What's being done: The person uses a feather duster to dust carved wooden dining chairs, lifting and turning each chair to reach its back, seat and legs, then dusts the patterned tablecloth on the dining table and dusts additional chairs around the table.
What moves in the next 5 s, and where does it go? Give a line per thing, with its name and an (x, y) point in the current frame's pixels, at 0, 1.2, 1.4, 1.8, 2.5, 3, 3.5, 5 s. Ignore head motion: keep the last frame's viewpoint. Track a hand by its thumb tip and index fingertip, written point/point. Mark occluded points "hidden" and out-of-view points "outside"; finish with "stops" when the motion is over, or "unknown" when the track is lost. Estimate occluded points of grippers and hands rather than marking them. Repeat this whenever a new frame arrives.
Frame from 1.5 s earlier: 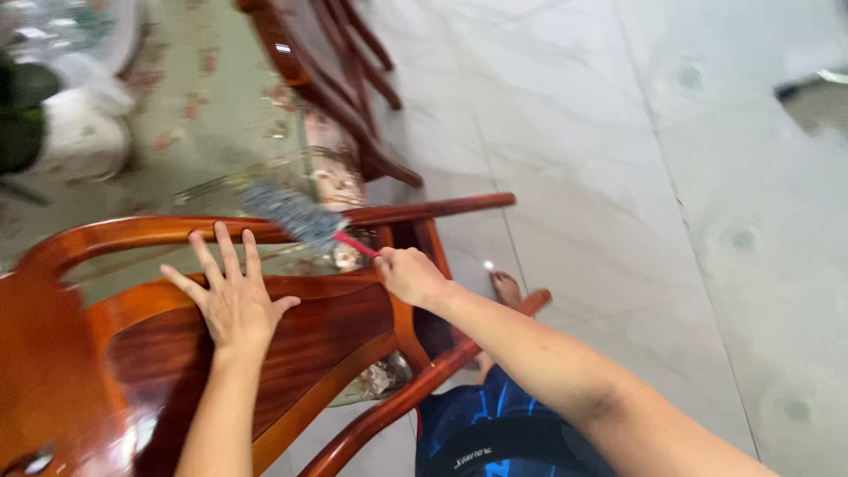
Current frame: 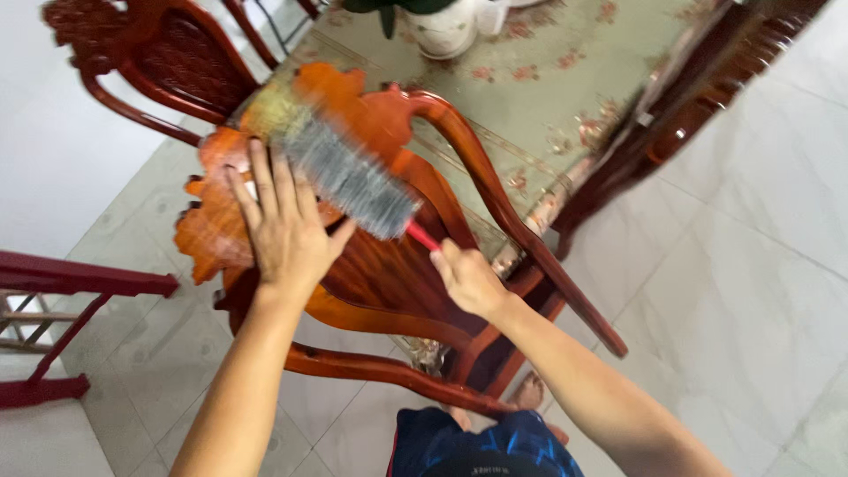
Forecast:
grey duster with red handle: (355, 183) (454, 132) (463, 130) (473, 132) (492, 174) (508, 191) (449, 244) (437, 397)
left hand: (358, 217)/(289, 157) (378, 205)/(366, 149) (377, 205)/(365, 151) (378, 204)/(367, 151) (404, 208)/(402, 148) (369, 214)/(343, 151) (311, 235)/(279, 184) (308, 379)/(271, 353)
right hand: (438, 246)/(448, 255) (547, 150)/(544, 134) (560, 137)/(564, 127) (571, 140)/(593, 131) (571, 206)/(593, 217) (610, 247)/(630, 270) (479, 299)/(481, 321) (474, 445)/(493, 467)

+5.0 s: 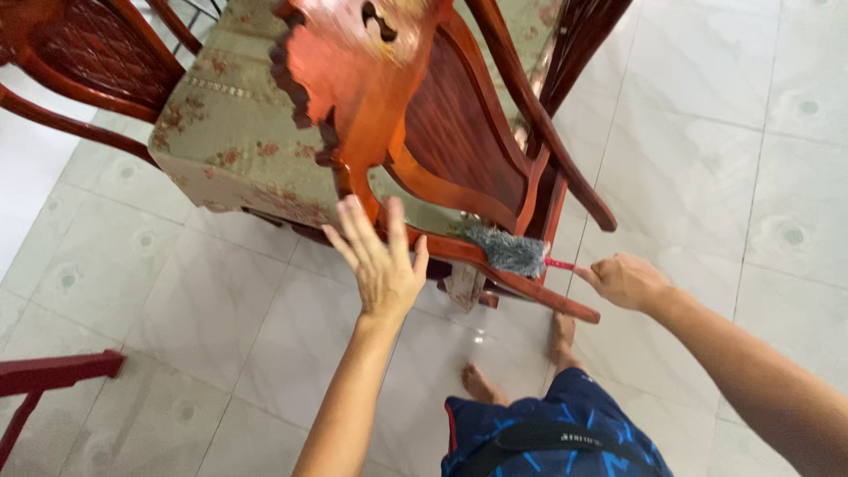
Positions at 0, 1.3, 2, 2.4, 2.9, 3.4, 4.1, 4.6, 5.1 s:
grey duster with red handle: (519, 254) (528, 236) (550, 266) (551, 263) (562, 172) (572, 160) (581, 172) (566, 198) (561, 147)
left hand: (424, 238)/(393, 202) (466, 249)/(467, 239) (515, 282)/(509, 259) (524, 298)/(515, 278) (530, 261)/(521, 234) (526, 206)/(525, 180) (525, 192)/(527, 171) (520, 194)/(522, 174) (509, 176)/(506, 154)
right hand: (575, 267)/(594, 285) (586, 226)/(588, 225) (600, 270)/(595, 271) (608, 265)/(591, 269) (606, 197)/(603, 198) (618, 167)/(618, 164) (639, 183)/(637, 180) (627, 211)/(625, 214) (629, 166)/(629, 172)

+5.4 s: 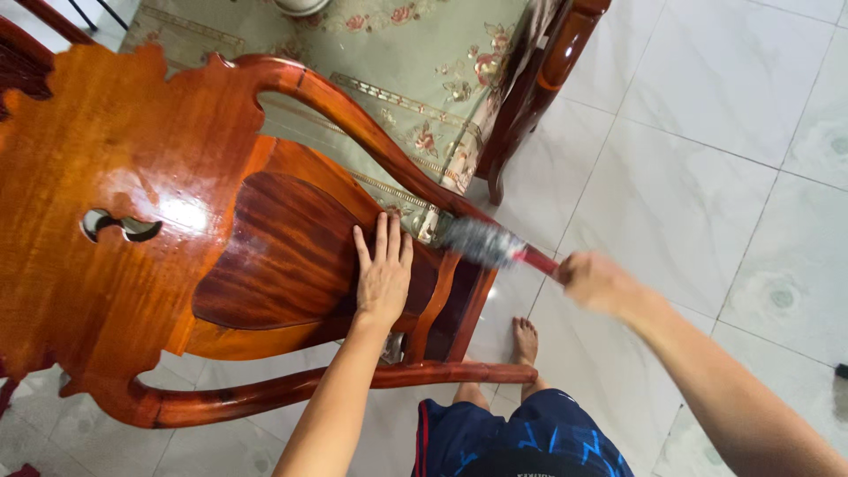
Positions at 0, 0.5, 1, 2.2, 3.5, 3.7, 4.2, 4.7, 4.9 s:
grey duster with red handle: (490, 245) (364, 109) (467, 228) (501, 245) (550, 272) (516, 271) (526, 370) (515, 373) (478, 361)
left hand: (401, 262)/(404, 231) (396, 214)/(377, 164) (439, 231)/(445, 198) (465, 279)/(491, 235) (442, 334)/(446, 307) (422, 352)/(429, 324) (415, 409)/(423, 375) stops
right hand: (569, 277)/(561, 280) (469, 211)/(460, 217) (513, 295)/(512, 315) (538, 304)/(530, 304) (595, 281)/(594, 282) (571, 309)/(567, 307) (551, 393)/(555, 394) (533, 407)/(536, 411) (515, 414)/(516, 414)

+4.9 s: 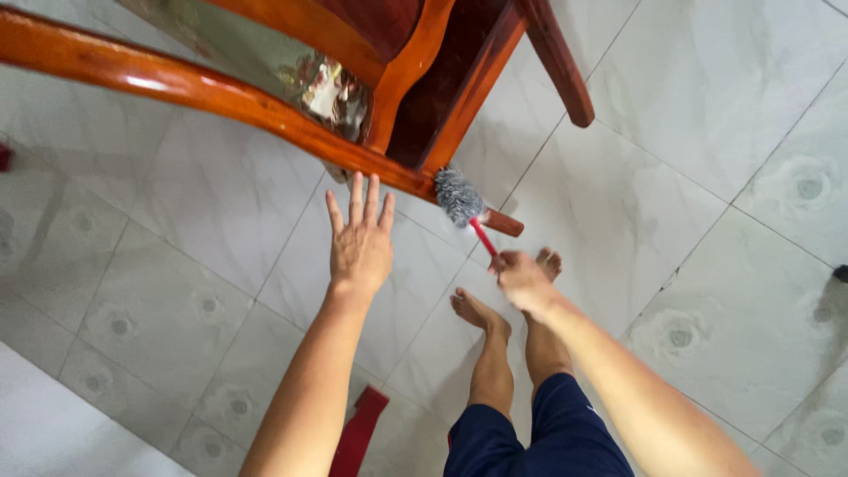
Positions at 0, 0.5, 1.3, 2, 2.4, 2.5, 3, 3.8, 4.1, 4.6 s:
grey duster with red handle: (462, 203) (484, 264) (31, 39) outside outside outside outside outside outside outside
carved wooden dining chair: (358, 29) (358, 29) (358, 29) (358, 29) (358, 29) (358, 29) (358, 29) outside outside outside
left hand: (383, 240)/(389, 193) (403, 238)/(371, 195) (223, 165)/(119, 139) outside outside unknown
right hand: (497, 266)/(497, 268) (560, 268)/(562, 268) outside outside outside outside outside outside outside outside

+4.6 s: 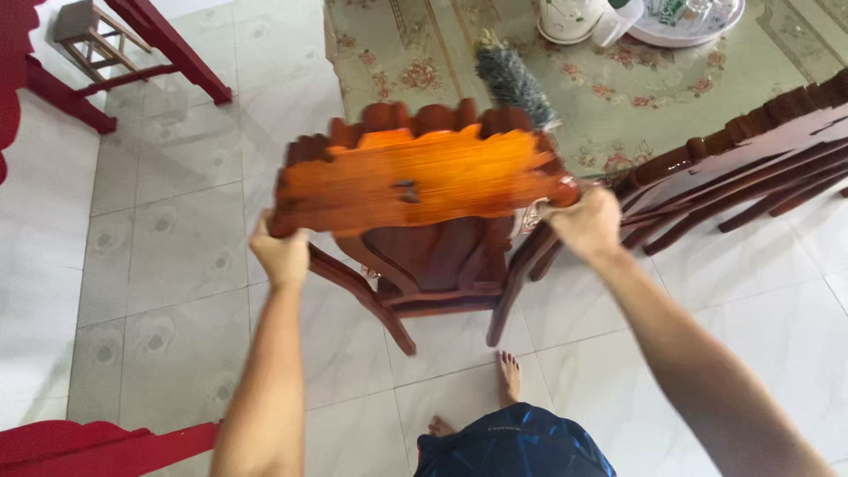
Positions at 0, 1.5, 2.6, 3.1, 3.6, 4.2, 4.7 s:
grey duster with red handle: (521, 95) (543, 97) (525, 27) (186, 119) (141, 136) (436, 211) (453, 271)
carved wooden dining chair: (427, 241) (440, 231) (454, 235) stops
left hand: (301, 228)/(291, 216) (340, 236)/(323, 233) (372, 237)/(362, 211) (230, 210)/(241, 185) (224, 183)/(221, 187) (347, 220)/(361, 187) (361, 210)/(392, 186)
right hand: (541, 207)/(563, 197) (545, 191)/(555, 179) (568, 166)/(545, 141) (289, 225)/(274, 183) (242, 207)/(243, 197) (391, 252)/(392, 260) (384, 283)/(388, 288)

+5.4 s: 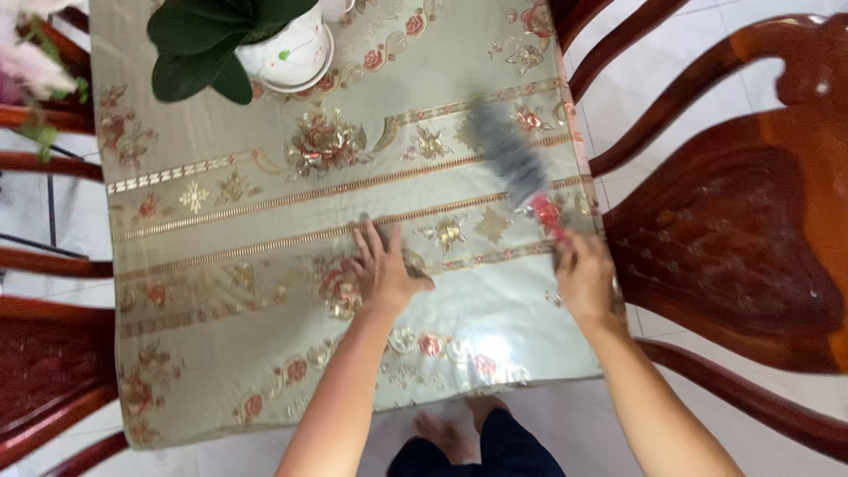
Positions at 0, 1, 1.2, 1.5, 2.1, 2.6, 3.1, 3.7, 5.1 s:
grey duster with red handle: (514, 166) (558, 153) (589, 234) (613, 326) (621, 384) (391, 270) (410, 145) (310, 143) (189, 341)
left hand: (432, 290)/(394, 225) (420, 263)/(409, 169) (422, 260)/(412, 164) (427, 258)/(442, 212) (417, 355)/(430, 302) (346, 316)/(329, 265) (317, 296)/(288, 256) (281, 304)/(228, 281) (274, 431)/(240, 438)
right hand: (559, 249)/(560, 234) (543, 247)/(543, 239) (548, 322)/(553, 313) (555, 415)/(565, 406) (547, 453)/(547, 451) (461, 334)/(471, 337) (437, 223)/(434, 216) (376, 166)/(378, 165) (299, 320)/(271, 315)

